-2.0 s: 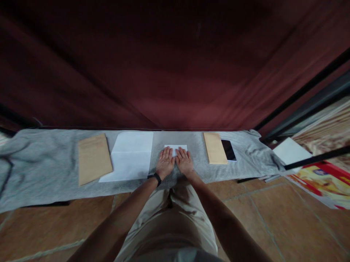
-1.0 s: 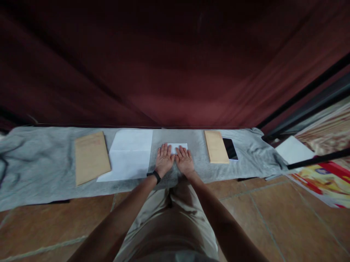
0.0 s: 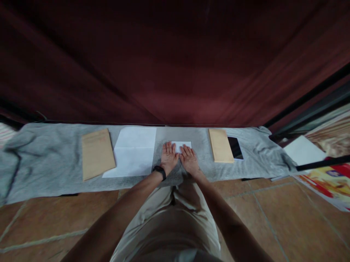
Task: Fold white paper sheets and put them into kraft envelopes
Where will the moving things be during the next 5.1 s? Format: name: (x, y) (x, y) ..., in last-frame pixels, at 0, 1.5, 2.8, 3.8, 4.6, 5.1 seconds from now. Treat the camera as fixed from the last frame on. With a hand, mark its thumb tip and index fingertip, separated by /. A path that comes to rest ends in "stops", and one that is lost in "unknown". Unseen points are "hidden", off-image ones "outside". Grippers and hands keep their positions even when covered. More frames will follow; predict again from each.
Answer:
right hand: (181, 155)/(180, 149) (189, 155)/(189, 148) (190, 155)/(190, 147) (191, 149)/(191, 147) (190, 151)/(187, 150) (189, 152)/(186, 151)

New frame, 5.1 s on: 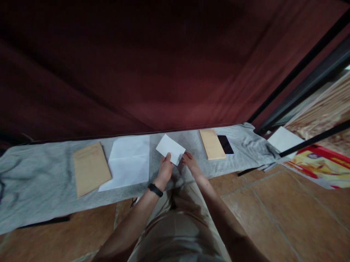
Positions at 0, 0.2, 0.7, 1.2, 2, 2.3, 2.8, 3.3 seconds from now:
folded white paper sheet: (171, 149) (173, 152) (175, 157) (179, 154) (174, 156) (175, 157) (175, 158) (172, 159)
left hand: (171, 154)/(173, 149) (171, 156)/(172, 152) (165, 161)/(163, 155) (179, 160)/(177, 152) (170, 161)/(167, 152) (167, 161)/(164, 153) (165, 159)/(162, 150) (168, 158)/(166, 153)
right hand: (183, 154)/(180, 154) (182, 157)/(179, 157) (185, 157)/(184, 155) (186, 155)/(186, 152) (181, 159)/(183, 151) (184, 159)/(187, 151) (185, 158)/(186, 151) (182, 168)/(177, 155)

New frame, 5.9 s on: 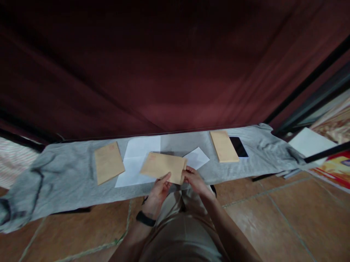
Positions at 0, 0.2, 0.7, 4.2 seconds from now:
kraft envelope: (164, 167) (167, 167) (174, 178) (178, 178)
left hand: (171, 173)/(168, 171) (177, 181)/(176, 181) (175, 192)/(178, 166) (173, 186)/(178, 166)
right hand: (180, 173)/(177, 171) (183, 171)/(180, 170) (190, 178)/(186, 174) unknown

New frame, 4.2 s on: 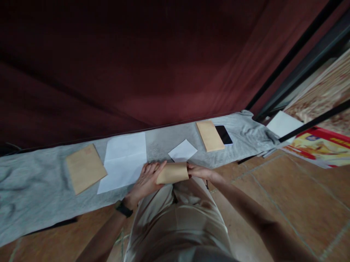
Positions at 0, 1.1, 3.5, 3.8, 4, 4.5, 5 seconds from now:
kraft envelope: (167, 173) (157, 166) (162, 167) stops
left hand: (162, 182)/(166, 162) (158, 176)/(149, 159) (164, 179)/(155, 158) (163, 178)/(155, 158) (163, 178)/(155, 158) (164, 178)/(156, 159) (168, 176)/(171, 162)

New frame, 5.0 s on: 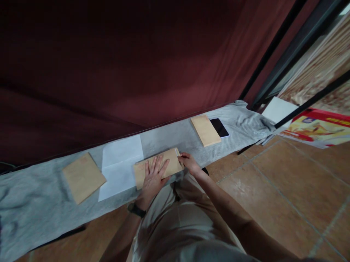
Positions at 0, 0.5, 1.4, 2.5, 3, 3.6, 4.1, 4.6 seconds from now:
kraft envelope: (159, 167) (164, 156) (163, 159) (164, 158) (165, 158) (171, 146) (169, 149) (169, 149)
left hand: (167, 176)/(168, 161) (165, 167)/(179, 156) (174, 164)/(174, 154) (186, 166)/(186, 155) (187, 174)/(190, 164) (183, 176)/(185, 162) unknown
right hand: (177, 158)/(179, 159) (182, 154)/(183, 154) (177, 164)/(175, 156) (188, 154)/(183, 150) (184, 150)/(184, 152) (185, 153)/(188, 154) (185, 160)/(182, 154) (184, 166)/(180, 158)

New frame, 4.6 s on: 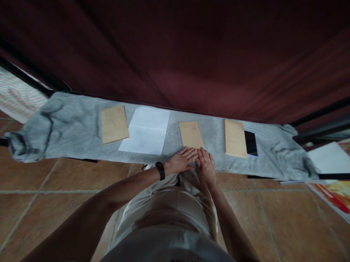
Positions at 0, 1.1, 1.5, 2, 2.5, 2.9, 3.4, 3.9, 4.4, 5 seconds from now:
left hand: (193, 169)/(199, 156) (196, 138)/(197, 131) (197, 133)/(197, 126) (197, 139)/(200, 132) (198, 146)/(201, 139) (197, 153)/(202, 146) (193, 162)/(197, 155) (192, 160)/(194, 160) (187, 159)/(187, 161) (187, 159)/(186, 160)
right hand: (198, 160)/(198, 151) (196, 159)/(197, 150) (196, 159)/(198, 149) (196, 159)/(197, 149) (196, 159)/(197, 149) (196, 160)/(197, 150) (202, 164)/(199, 156) (204, 161)/(201, 158) (201, 158)/(198, 157) (199, 158)/(197, 157)

